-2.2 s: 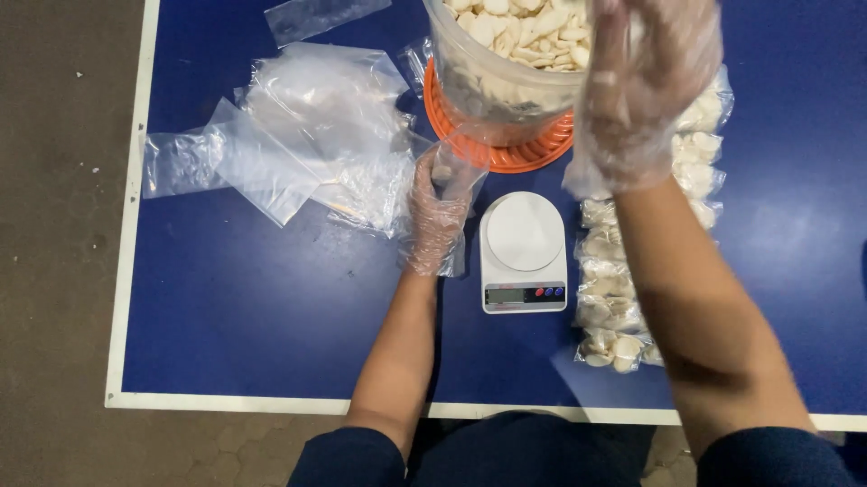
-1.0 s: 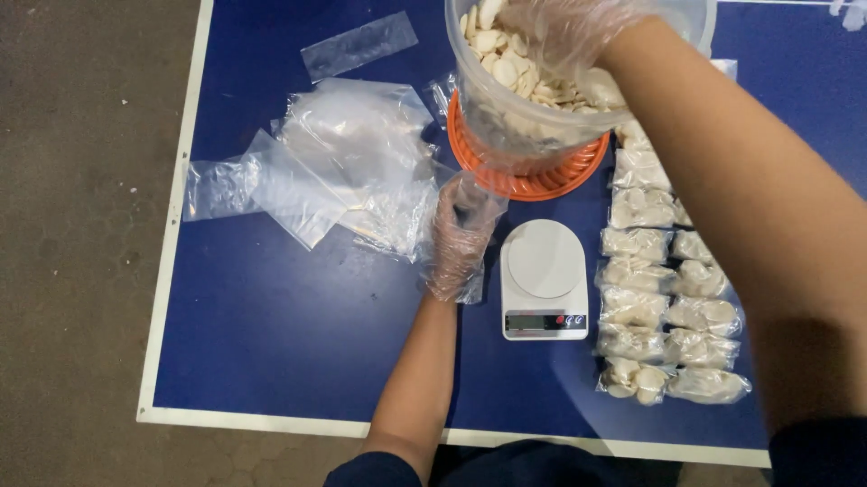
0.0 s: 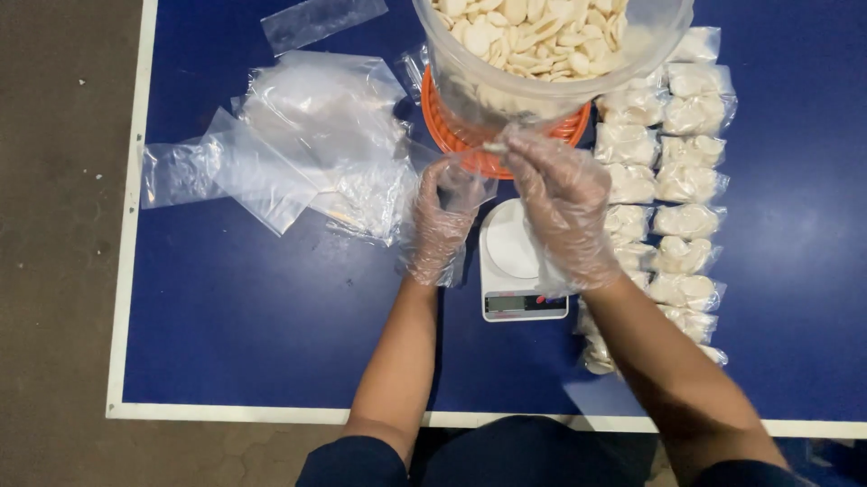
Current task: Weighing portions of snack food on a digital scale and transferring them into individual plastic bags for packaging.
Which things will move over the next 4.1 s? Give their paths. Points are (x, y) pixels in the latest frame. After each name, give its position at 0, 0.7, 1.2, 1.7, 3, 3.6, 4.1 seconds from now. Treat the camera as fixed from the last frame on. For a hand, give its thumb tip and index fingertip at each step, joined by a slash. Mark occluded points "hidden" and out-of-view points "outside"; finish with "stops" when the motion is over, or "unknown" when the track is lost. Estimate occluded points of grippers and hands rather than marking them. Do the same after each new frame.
pale snack chip: (494, 146) (462, 180) (461, 181) (466, 182) hidden hidden hidden
pale snack chip: hidden hidden hidden (527, 45) (450, 176) stops
right hand: (504, 159)/(502, 141) outside unknown

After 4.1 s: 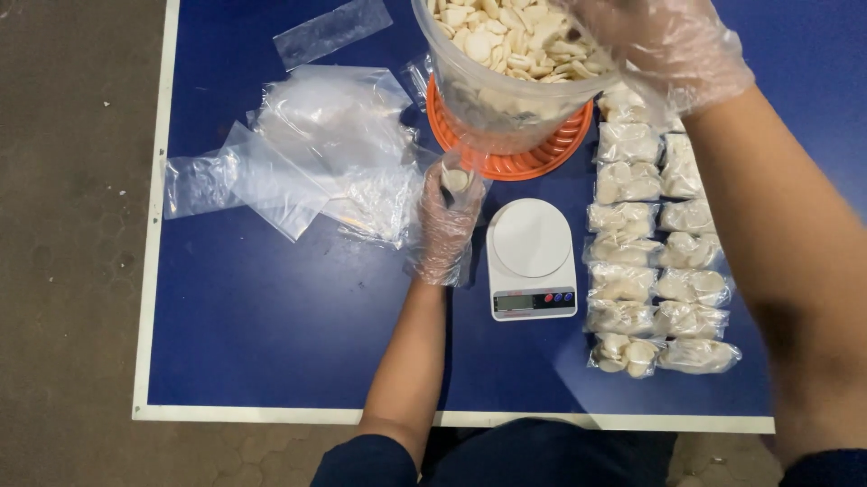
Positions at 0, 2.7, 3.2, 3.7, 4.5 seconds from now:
pale snack chip: hidden hidden hidden (480, 146) (458, 185)

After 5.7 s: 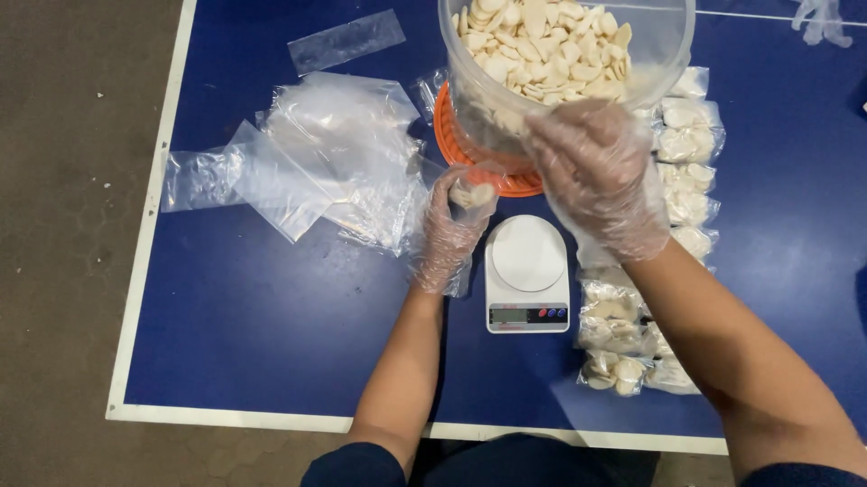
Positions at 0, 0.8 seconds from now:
right hand: (540, 124)/(535, 110) (551, 55)/(542, 55)

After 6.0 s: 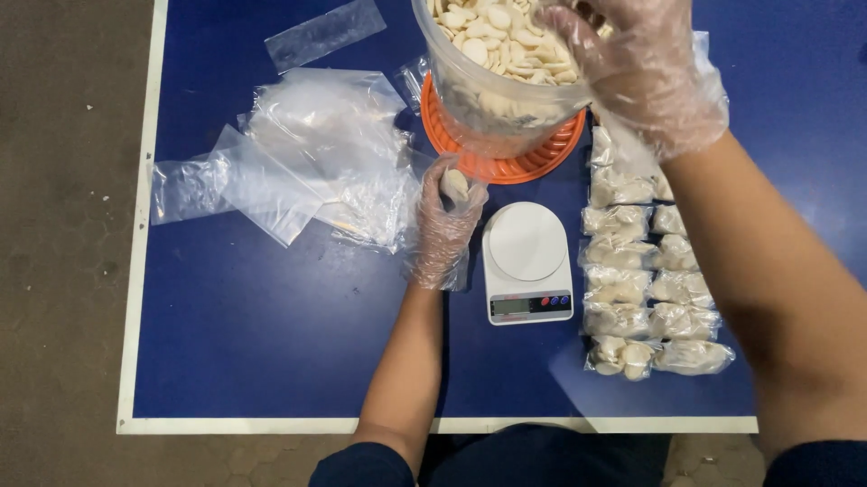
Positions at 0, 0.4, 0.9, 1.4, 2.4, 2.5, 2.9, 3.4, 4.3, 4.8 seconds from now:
pale snack chip: hidden hidden hidden hidden hidden (609, 40) (480, 158) (455, 184) (456, 184) hidden
right hand: (536, 13)/(551, 8) (565, 47)/(574, 33) (575, 29)/(569, 29) (530, 83)/(522, 57) unknown

